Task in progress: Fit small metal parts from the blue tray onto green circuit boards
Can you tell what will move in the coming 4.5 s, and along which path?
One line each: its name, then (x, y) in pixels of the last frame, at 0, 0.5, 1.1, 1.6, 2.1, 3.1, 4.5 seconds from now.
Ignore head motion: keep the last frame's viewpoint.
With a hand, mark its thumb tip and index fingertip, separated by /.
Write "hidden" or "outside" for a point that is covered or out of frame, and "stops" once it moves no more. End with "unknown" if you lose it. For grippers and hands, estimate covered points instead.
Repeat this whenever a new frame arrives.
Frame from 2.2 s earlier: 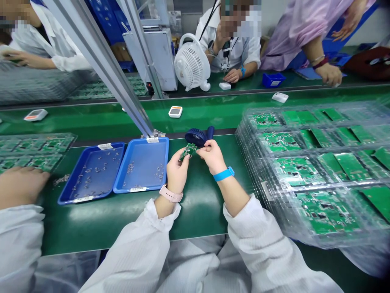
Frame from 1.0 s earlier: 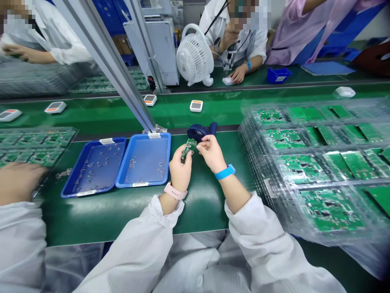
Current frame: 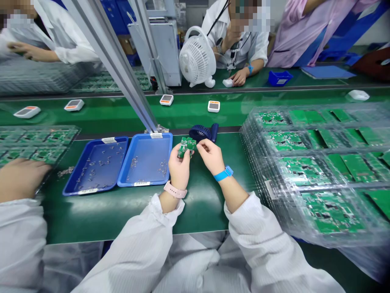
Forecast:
right hand: (198, 145)/(197, 148) (182, 168)/(174, 166) (177, 173)/(182, 169) (185, 170)/(186, 171) (183, 171)/(183, 165) (174, 168)/(180, 170) (199, 144)/(196, 153)

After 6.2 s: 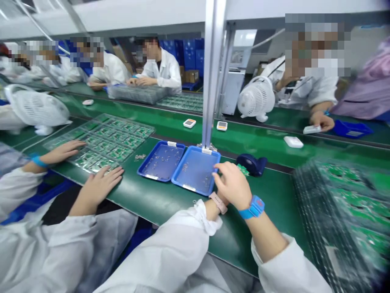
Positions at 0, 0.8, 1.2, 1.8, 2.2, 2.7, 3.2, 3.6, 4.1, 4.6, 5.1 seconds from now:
small green circuit board: hidden hidden (242, 176) (242, 179) (243, 181) (243, 182) (243, 183) (243, 182) (242, 184) stops
right hand: (216, 172)/(214, 169) (169, 157)/(166, 158) (252, 175)/(246, 174) (256, 182)/(251, 181) (255, 182)/(250, 183) (255, 183)/(249, 183) (255, 183)/(249, 183) (254, 184)/(250, 185) stops

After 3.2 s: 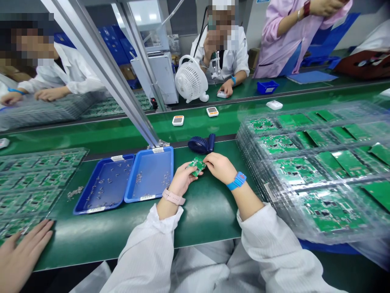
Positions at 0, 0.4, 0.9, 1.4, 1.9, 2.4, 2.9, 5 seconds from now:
left hand: (198, 167)/(197, 163) (198, 167)/(197, 164) (197, 168)/(197, 165) (196, 168)/(197, 165) (196, 169)/(196, 166) (197, 166)/(196, 161) (198, 167)/(200, 153) (201, 165)/(207, 158)
right hand: (208, 161)/(203, 164) (207, 162)/(204, 165) (206, 163)/(204, 166) (206, 164)/(203, 166) (207, 164)/(204, 167) (211, 156)/(209, 155) (214, 170)/(210, 170) unknown

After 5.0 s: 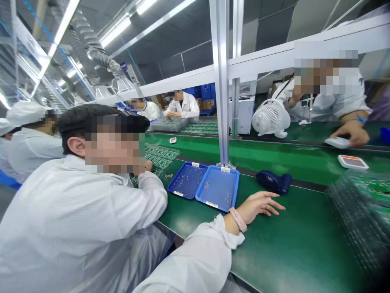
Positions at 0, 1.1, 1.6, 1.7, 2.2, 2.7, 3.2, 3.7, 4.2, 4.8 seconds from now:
small green circuit board: hidden hidden hidden hidden outside (268, 236) (274, 240) stops
left hand: (273, 200)/(278, 196) (271, 199)/(278, 197) (272, 201)/(277, 198) (272, 202)/(278, 199) (268, 200)/(271, 195) (263, 192)/(257, 182) (255, 178)/(249, 170) (260, 177)/(259, 171) (266, 183)/(262, 172) (266, 189)/(262, 173)

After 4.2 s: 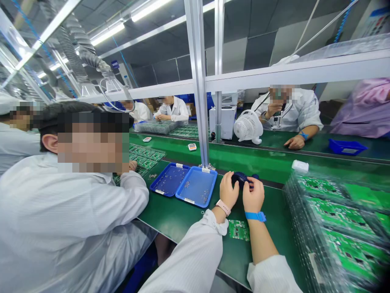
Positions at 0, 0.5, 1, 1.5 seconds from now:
left hand: (236, 182)/(234, 173) (237, 187)/(234, 174) (238, 188)/(240, 189) (242, 187)/(244, 190)
right hand: (247, 182)/(246, 179) (247, 190)/(250, 176) (256, 192)/(252, 176) (255, 191)/(254, 175)

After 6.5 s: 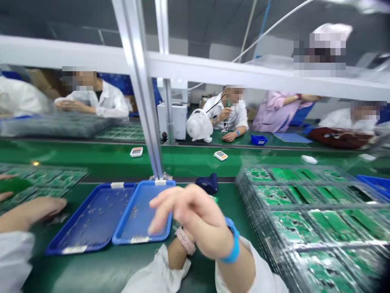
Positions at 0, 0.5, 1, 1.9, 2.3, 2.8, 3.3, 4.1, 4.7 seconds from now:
small green circuit board: hidden (209, 206) (198, 199) (200, 201) (199, 200) stops

